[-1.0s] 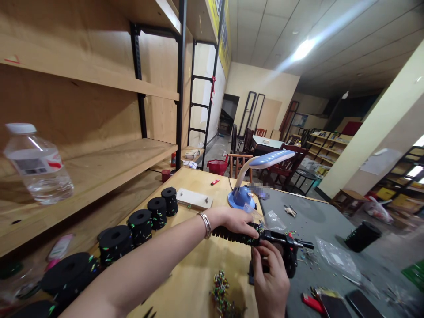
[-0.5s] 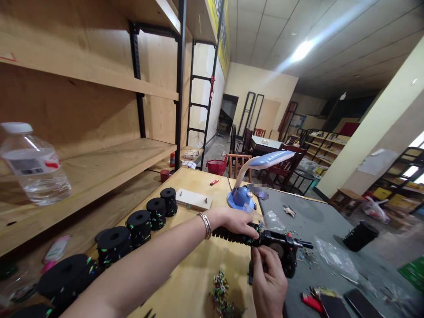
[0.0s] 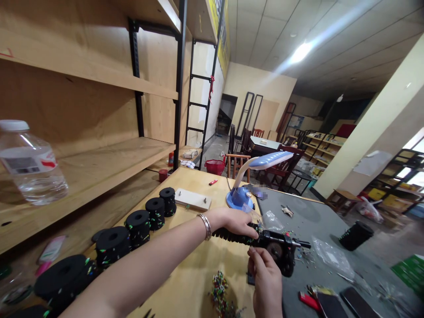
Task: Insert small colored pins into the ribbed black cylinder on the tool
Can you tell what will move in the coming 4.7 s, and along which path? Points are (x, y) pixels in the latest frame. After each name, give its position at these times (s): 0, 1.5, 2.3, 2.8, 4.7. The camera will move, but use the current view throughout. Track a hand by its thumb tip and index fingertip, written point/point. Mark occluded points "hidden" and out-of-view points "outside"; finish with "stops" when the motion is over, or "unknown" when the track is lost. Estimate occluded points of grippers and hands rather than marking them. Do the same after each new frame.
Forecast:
small colored pin: (250, 247) (252, 251) (252, 256) (252, 253) (254, 248)
right hand: (251, 246)/(249, 256) (258, 250)/(255, 256) (252, 259)/(250, 269) (252, 257)/(249, 264) (256, 255)/(249, 256)

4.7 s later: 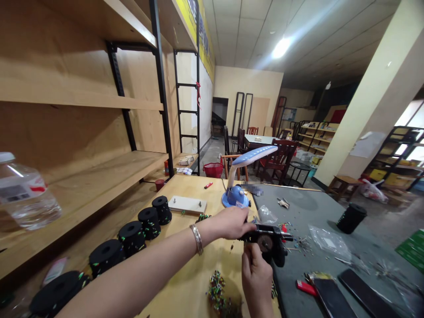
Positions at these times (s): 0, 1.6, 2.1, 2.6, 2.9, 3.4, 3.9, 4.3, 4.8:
small colored pin: hidden hidden hidden hidden hidden hidden (243, 271) (250, 240) (250, 239)
left hand: (256, 229)/(248, 222) (251, 239)/(248, 226) (253, 234)/(245, 229) stops
right hand: (246, 249)/(242, 251) (248, 243)/(245, 249) (246, 265)/(244, 272) (232, 288)/(229, 292) (230, 276)/(223, 276) (227, 275)/(221, 282) (243, 273)/(241, 279) (250, 242)/(249, 241) (249, 244)/(249, 240)

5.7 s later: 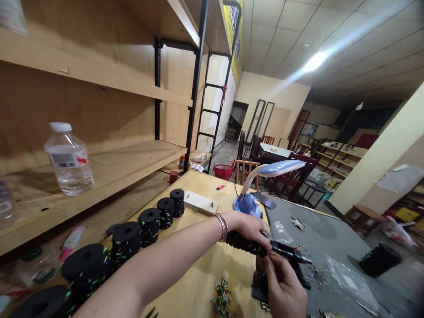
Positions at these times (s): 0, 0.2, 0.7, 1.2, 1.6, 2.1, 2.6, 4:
left hand: (272, 252)/(260, 246) (272, 252)/(259, 245) (272, 252)/(260, 244) (273, 252)/(261, 243) (277, 245)/(264, 242) (272, 264)/(265, 238) (268, 263)/(266, 240) (276, 233)/(268, 238)

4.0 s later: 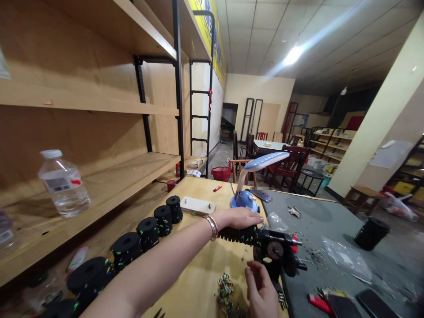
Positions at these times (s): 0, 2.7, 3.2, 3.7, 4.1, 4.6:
left hand: (265, 221)/(260, 228) (264, 238)/(250, 226) (256, 224)/(250, 225) unknown

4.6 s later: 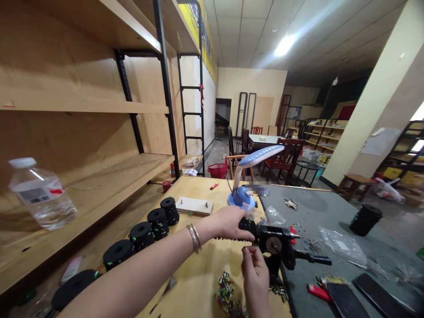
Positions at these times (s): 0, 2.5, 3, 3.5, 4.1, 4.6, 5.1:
right hand: (245, 246)/(244, 256) (251, 304)/(250, 311) (238, 279)/(234, 283) (239, 277)/(236, 285) (252, 247)/(250, 246) stops

